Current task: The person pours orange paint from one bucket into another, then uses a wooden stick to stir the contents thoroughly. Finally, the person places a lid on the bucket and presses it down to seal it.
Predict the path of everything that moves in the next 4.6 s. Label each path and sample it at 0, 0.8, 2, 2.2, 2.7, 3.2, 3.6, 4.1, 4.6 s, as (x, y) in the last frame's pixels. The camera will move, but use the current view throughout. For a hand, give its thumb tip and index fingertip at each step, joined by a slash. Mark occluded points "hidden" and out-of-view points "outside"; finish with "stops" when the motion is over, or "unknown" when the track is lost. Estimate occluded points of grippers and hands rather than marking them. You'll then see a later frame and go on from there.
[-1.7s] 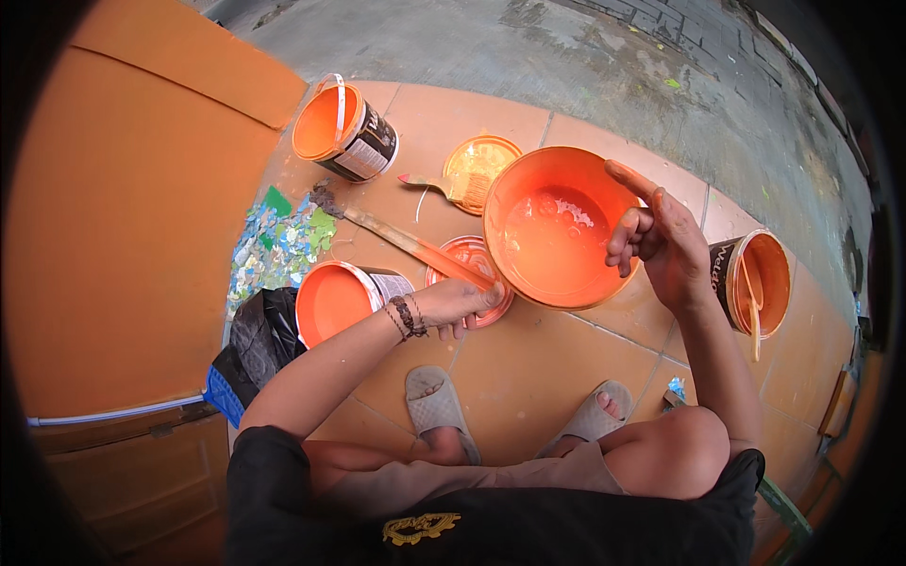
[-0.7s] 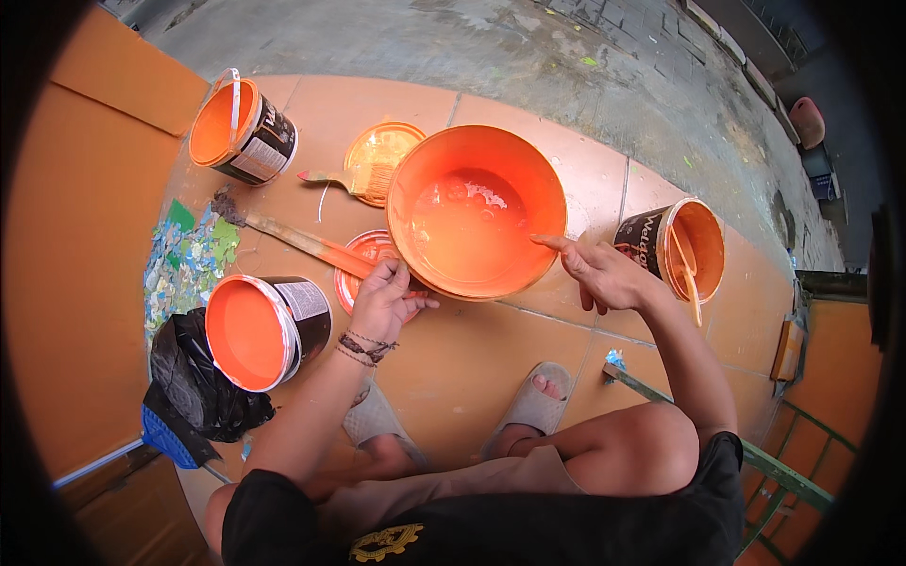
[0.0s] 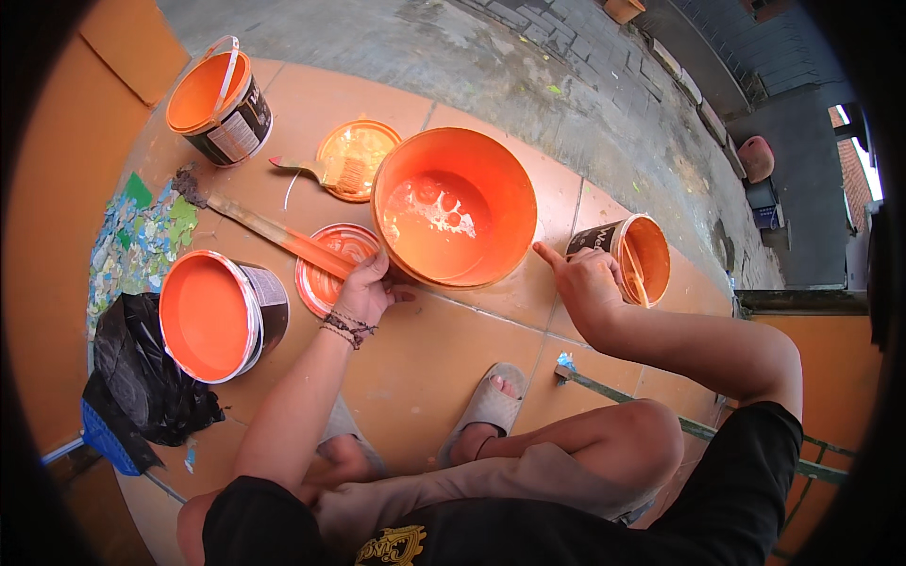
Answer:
wooden stirring stick: (278, 235) (278, 235) (240, 193) (220, 106) (546, 50) (489, 147) (489, 137) (493, 167) (496, 169)
left hand: (383, 247)/(403, 248) (414, 274)/(420, 292) unknown
right hand: (595, 274)/(538, 239) (549, 335)/(535, 277) (259, 193)/(256, 141) (258, 133)/(264, 56) (552, 28)/outside (471, 167)/(450, 118) (472, 153)/(449, 106) (464, 185)/(450, 134) (482, 185)/(459, 145)

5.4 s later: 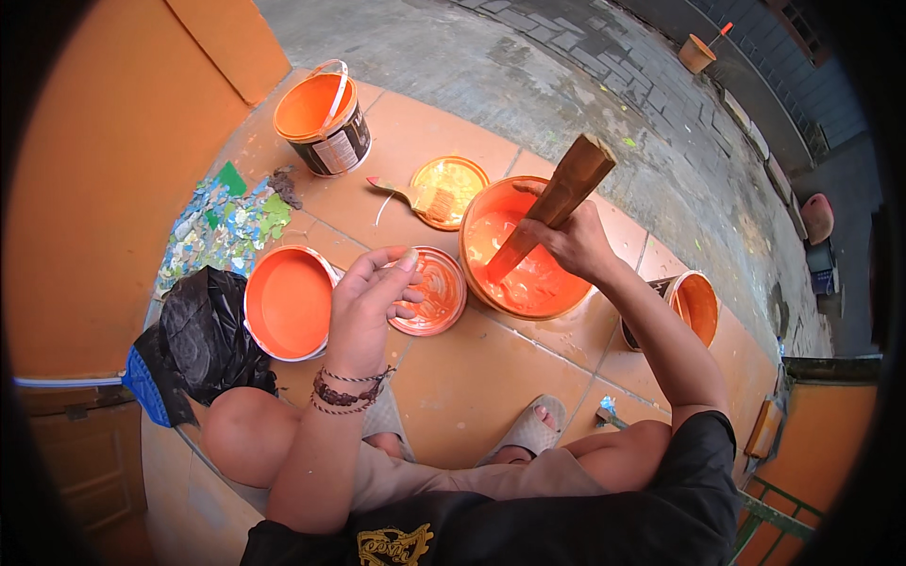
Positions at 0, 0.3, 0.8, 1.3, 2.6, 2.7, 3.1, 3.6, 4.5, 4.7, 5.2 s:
wooden stirring stick: (548, 212) (565, 216) (577, 195) (560, 196) (562, 227) (561, 227) (569, 212) (563, 180) (549, 201) (581, 205) (576, 204)
left hand: (399, 259)/(402, 253) (395, 260)/(398, 255) (416, 272)/(418, 266) (421, 269)/(423, 266) (501, 346)/(483, 340) (500, 347)/(483, 341) (494, 344)/(479, 337) (490, 340)/(478, 337) (505, 340)/(491, 334) stops
right hand: (533, 224)/(522, 190) (550, 225)/(538, 194) (561, 207)/(551, 180) (548, 205)/(540, 181) (553, 230)/(546, 206) (546, 239)/(539, 214) (557, 224)/(547, 201) (556, 191)/(551, 172) (535, 208)/(530, 192) (571, 214)/(562, 200) (567, 204)/(565, 185)

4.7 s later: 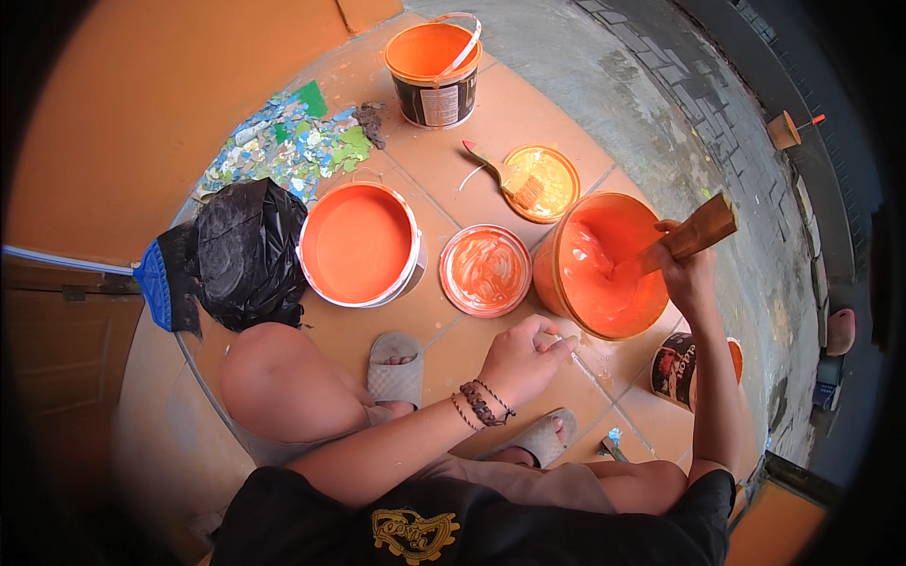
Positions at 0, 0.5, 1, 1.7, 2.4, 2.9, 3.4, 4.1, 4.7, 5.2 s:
wooden stirring stick: (674, 243) (667, 240) (664, 234) (673, 255) (642, 251) (658, 256) (680, 248) (636, 240) (639, 241) (643, 231)
left hand: (571, 347)/(550, 336) (574, 347)/(552, 336) (568, 356)/(551, 343) (564, 353)/(550, 342) (572, 350)/(554, 340) (571, 348)/(549, 340) (545, 439)/(538, 422) (416, 403)/(437, 384) (381, 431)/(417, 406) (477, 316)/(502, 276)
right hand: (663, 248)/(658, 231) (660, 237)/(662, 218) (655, 230)/(657, 216) (661, 256)/(659, 242) (618, 258)/(618, 241) (644, 260)/(642, 246) (671, 242)/(673, 225) (635, 227)/(633, 205) (625, 244)/(623, 218) (630, 245)/(625, 222)

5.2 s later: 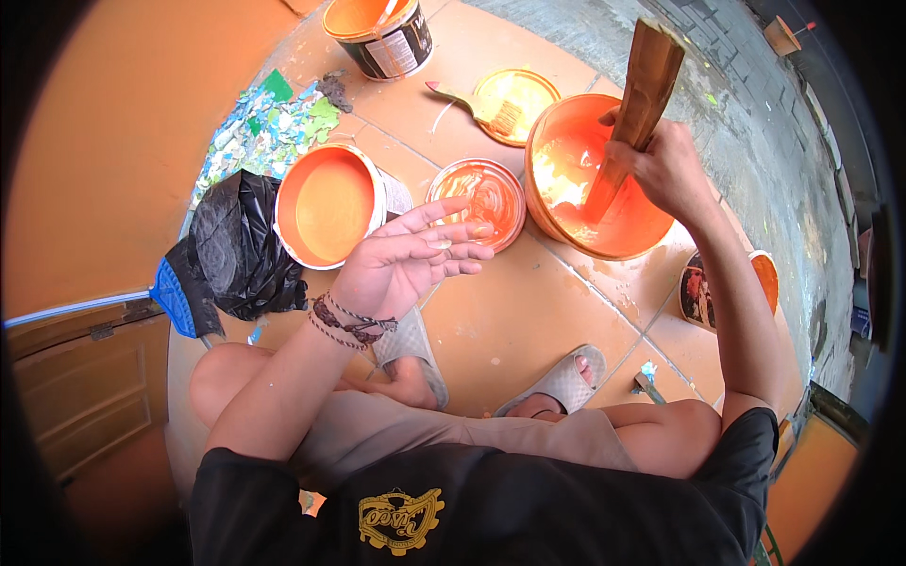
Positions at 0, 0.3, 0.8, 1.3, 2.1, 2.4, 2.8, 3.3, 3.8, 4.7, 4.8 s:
wooden stirring stick: (631, 127) (661, 109) (661, 127) (656, 114) (662, 141) (656, 117) (643, 133) (638, 139) (637, 138) (673, 139) (660, 156)
left hand: (436, 249)/(468, 201) (434, 210)/(442, 171) (471, 201)/(464, 205) (456, 186)/(452, 228) (446, 185)/(451, 220) (417, 162)/(477, 190) (432, 162)/(457, 192) (400, 150)/(446, 188) (401, 158)/(444, 170) (434, 168)/(448, 205) (449, 177)/(462, 198)
right hand: (619, 145)/(609, 121) (647, 113)/(642, 93) (644, 123)/(641, 106) (637, 116)/(632, 98) (642, 153)/(640, 137) (636, 124)/(636, 109) (623, 137)/(623, 123) (624, 142)/(622, 131) (618, 139)/(619, 131) (651, 150)/(653, 138) (638, 173)/(636, 155)

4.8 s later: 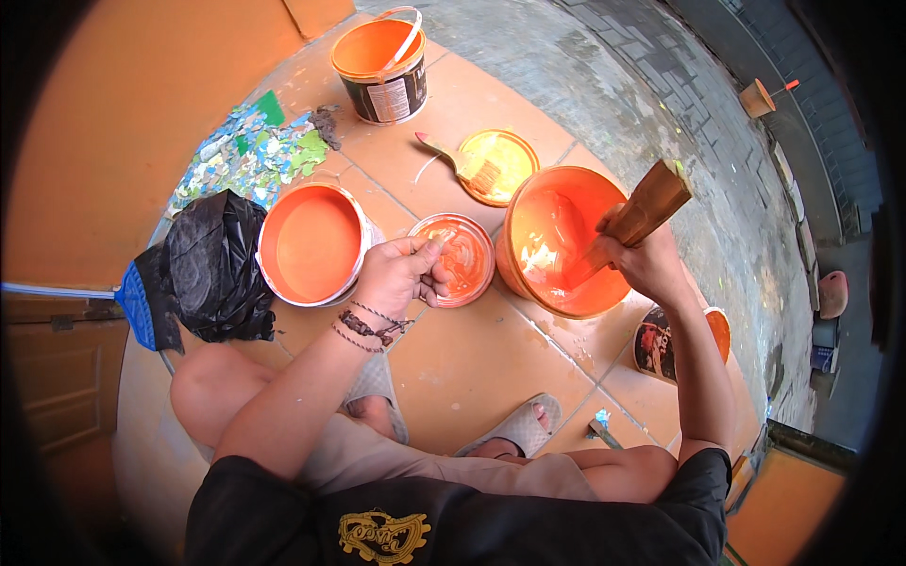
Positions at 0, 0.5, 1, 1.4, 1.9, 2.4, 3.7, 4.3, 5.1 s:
wooden stirring stick: (626, 228) (650, 204) (635, 196) (612, 206) (603, 220) (613, 227) (610, 219) (591, 217) (604, 204)
black plastic bag: (218, 266) (218, 266) (218, 266) (218, 266) (218, 266) (218, 266) (180, 153) (197, 152) (197, 152)
left hand: (435, 235)/(443, 254) (411, 215)/(406, 239) (385, 195)/(390, 240) (424, 217)/(430, 235) (449, 226)/(426, 252) (256, 140)/(254, 168) (254, 126)/(255, 134) (318, 122)/(309, 117) (375, 114)/(368, 106)
right hand: (604, 242)/(604, 226) (629, 212)/(628, 201) (618, 197)/(619, 187) (588, 206)/(594, 194) (580, 226)/(584, 213) (601, 229)/(604, 215) (590, 223)/(596, 211) (576, 229)/(573, 211) (591, 209)/(590, 194)

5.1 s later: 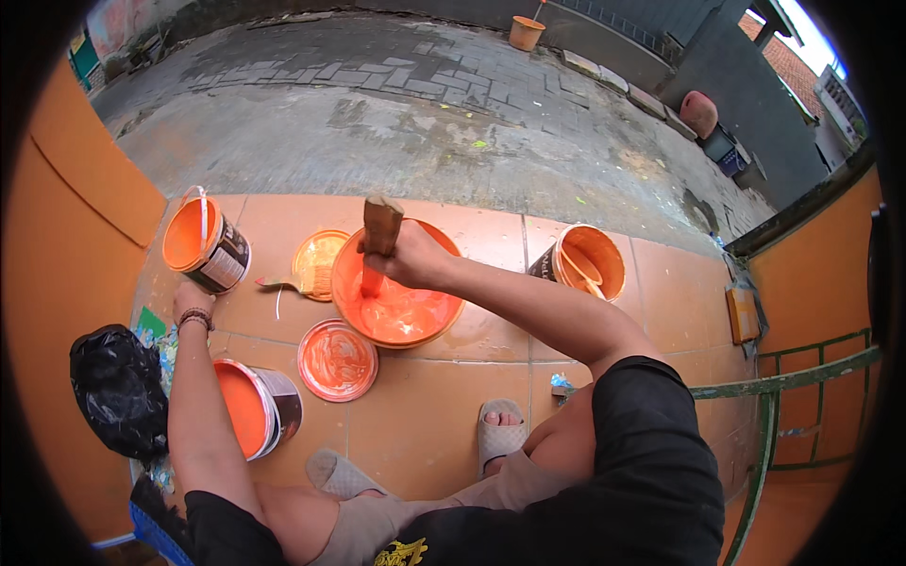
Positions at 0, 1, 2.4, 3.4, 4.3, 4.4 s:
wooden stirring stick: (378, 246) (340, 271) (342, 265) (376, 256) (354, 261) (354, 248)
left hand: (208, 296)/(201, 293) (197, 294)/(191, 307) (204, 291)/(196, 297) (207, 309)/(199, 303) (225, 290)/(217, 292) (226, 289)/(219, 291)
right hand: (370, 259)/(364, 248) (363, 294)/(356, 289) (346, 280)/(343, 270) (390, 272)/(383, 268) (356, 272)/(353, 266) (358, 260)/(356, 254)

